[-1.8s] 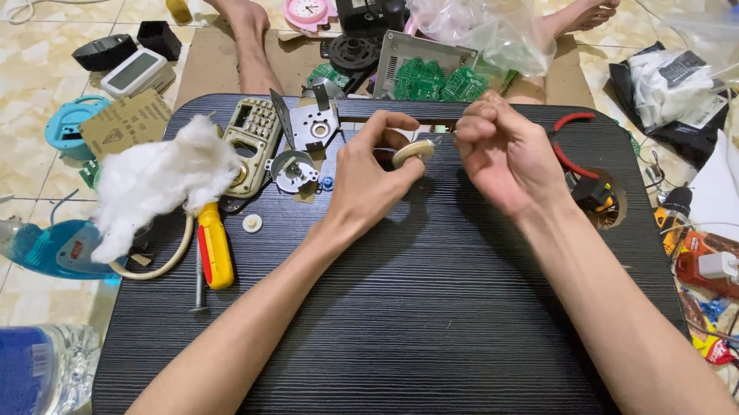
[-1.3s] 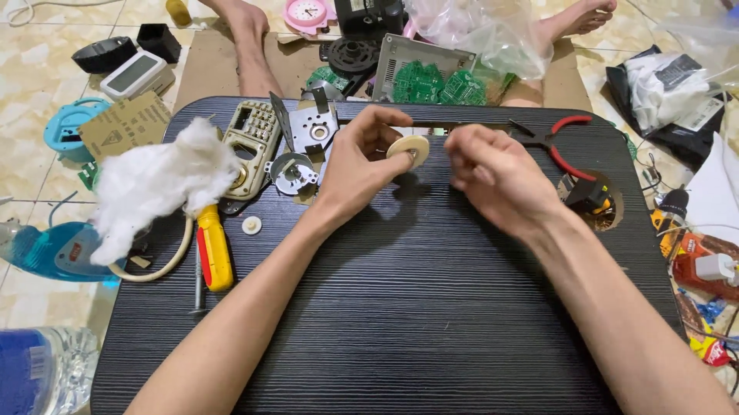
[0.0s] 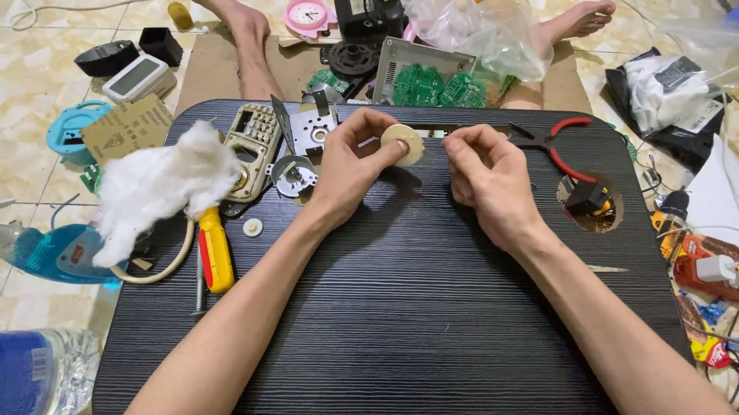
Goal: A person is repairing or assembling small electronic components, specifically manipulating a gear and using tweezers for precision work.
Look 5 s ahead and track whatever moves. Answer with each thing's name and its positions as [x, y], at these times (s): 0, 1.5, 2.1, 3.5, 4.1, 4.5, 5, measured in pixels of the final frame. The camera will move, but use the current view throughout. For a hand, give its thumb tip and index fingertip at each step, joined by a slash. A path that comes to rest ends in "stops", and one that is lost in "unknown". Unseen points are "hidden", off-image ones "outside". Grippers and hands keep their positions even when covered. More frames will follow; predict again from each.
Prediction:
left hand: [406, 146]/[402, 125] [404, 147]/[396, 112] [409, 158]/[406, 125] stops
right hand: [450, 138]/[445, 142] [429, 154]/[424, 177] [477, 111]/[462, 124] [498, 95]/[479, 98] [485, 107]/[460, 107] [477, 98]/[454, 102] [487, 106]/[463, 103]

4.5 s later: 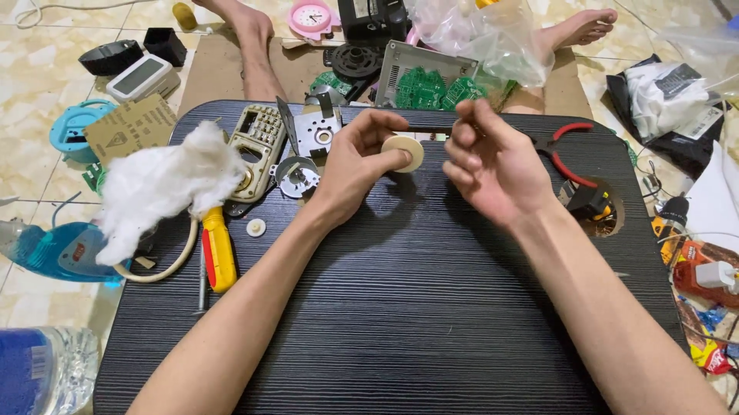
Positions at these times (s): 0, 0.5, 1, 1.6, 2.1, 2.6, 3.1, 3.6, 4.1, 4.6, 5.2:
cream plastic gear wheel: [402, 153] [406, 154] [398, 149] [404, 154] [402, 152] [392, 147] [392, 153] [387, 144] [398, 148] stops
left hand: [410, 160]/[408, 125] [412, 160]/[409, 129] [413, 154]/[407, 123] [413, 160]/[410, 128] [411, 155]/[403, 125] [407, 151]/[399, 118] [407, 154]/[399, 123] [403, 144]/[391, 116] [412, 151]/[401, 126] stops
right hand: [482, 99]/[459, 103] [491, 107]/[468, 104] [433, 158]/[432, 185] [510, 94]/[489, 101] [480, 121]/[457, 129] [433, 143]/[421, 151] [496, 105]/[482, 105] [426, 150]/[419, 167] [517, 94]/[499, 90] [485, 104]/[468, 116] [488, 105]/[469, 113]

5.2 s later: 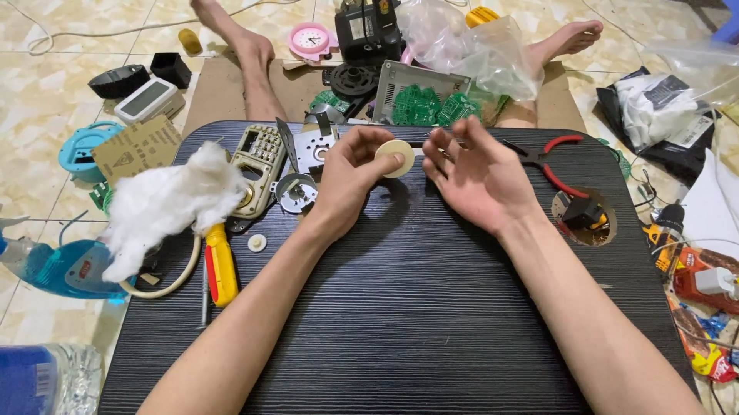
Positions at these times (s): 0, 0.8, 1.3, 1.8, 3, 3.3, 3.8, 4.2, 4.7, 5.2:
right hand: [477, 117]/[459, 124] [456, 130]/[439, 149] [453, 126]/[437, 141] [485, 112]/[469, 116] [474, 114]/[453, 120] [490, 107]/[472, 115] [466, 123]/[444, 134] [449, 126]/[434, 143] [503, 107]/[484, 107] [417, 173]/[420, 193]

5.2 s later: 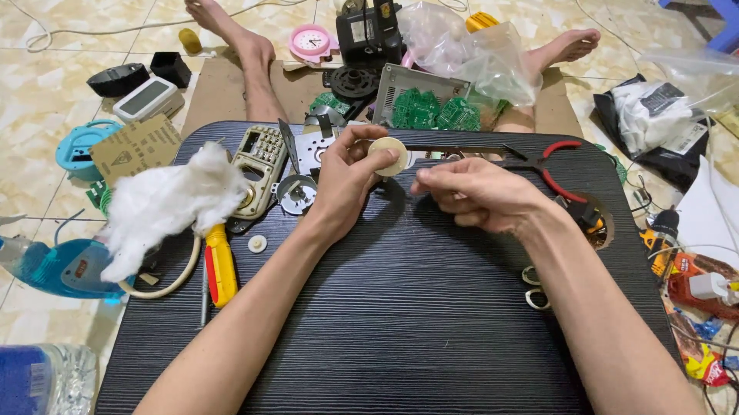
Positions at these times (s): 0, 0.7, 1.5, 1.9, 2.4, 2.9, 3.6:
right hand: [420, 174]/[422, 194] [442, 133]/[435, 147] [449, 129]/[436, 143] [479, 117]/[460, 124] [423, 157]/[424, 180] [501, 105]/[487, 101] [476, 112]/[460, 127]

